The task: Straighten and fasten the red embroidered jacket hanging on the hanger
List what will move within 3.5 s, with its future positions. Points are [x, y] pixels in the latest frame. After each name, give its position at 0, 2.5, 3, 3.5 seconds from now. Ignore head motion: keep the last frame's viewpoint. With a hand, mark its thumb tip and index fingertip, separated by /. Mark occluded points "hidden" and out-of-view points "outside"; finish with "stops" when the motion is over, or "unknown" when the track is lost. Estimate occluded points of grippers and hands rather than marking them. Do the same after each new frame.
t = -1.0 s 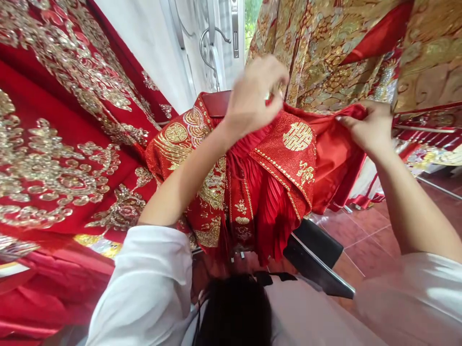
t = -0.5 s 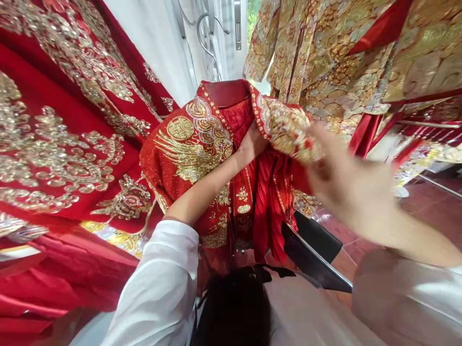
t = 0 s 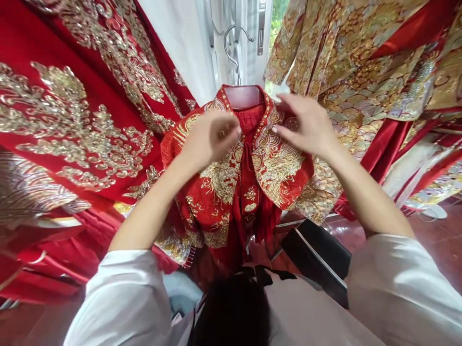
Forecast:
left hand: [239, 135]/[241, 137] [220, 116]/[202, 125] [223, 106]/[215, 115] unknown

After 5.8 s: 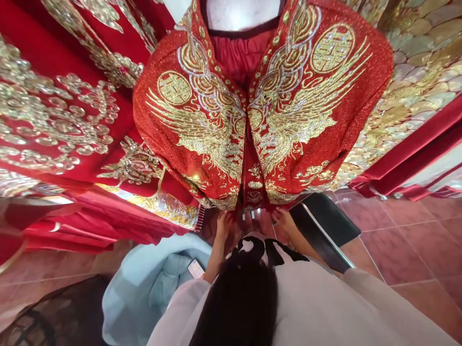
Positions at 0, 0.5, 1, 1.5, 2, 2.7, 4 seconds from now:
left hand: [228, 211]/[228, 212] [236, 210]/[233, 213] [246, 206]/[242, 208] [255, 205]/[251, 207] [254, 203]/[249, 202] stops

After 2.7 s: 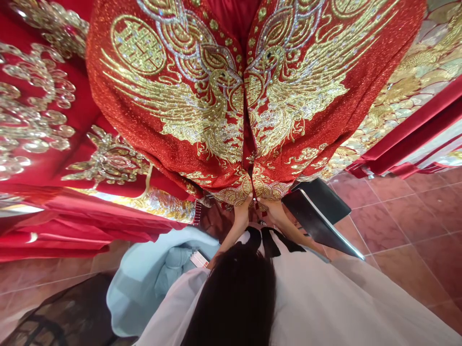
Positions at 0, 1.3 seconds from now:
right hand: [256, 199]/[262, 190] [250, 197]/[252, 204]

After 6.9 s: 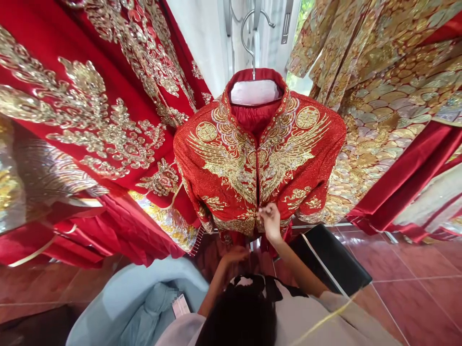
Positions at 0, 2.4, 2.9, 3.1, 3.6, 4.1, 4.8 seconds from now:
red jacket with gold embroidery: [258, 159] hidden [324, 268] [306, 263] stops
red pleated skirt: [254, 118] [254, 174] [250, 164] [250, 164] [254, 169] [255, 172] [257, 176]
left hand: [256, 249]/[249, 258] [197, 168]/[193, 161] [200, 173]/[181, 161] [243, 183]/[245, 183] [244, 159]/[242, 162] [242, 221]/[239, 221] [248, 180]/[250, 175]

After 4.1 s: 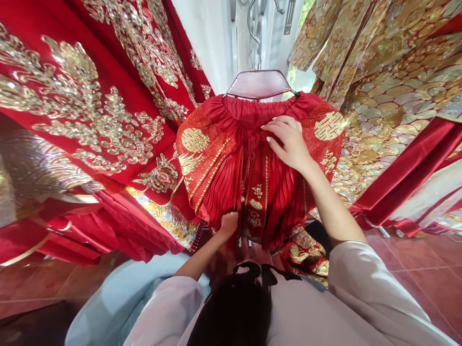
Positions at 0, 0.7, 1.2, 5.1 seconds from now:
red pleated skirt: [256, 168] [261, 172] [260, 172] [257, 191]
left hand: [243, 217]/[239, 218] [249, 176]/[252, 172] [247, 179]/[250, 185] [159, 81]/[153, 91]
right hand: [268, 140]/[259, 129] [373, 264]/[355, 255] [256, 182]/[253, 186] [346, 113]/[341, 129]

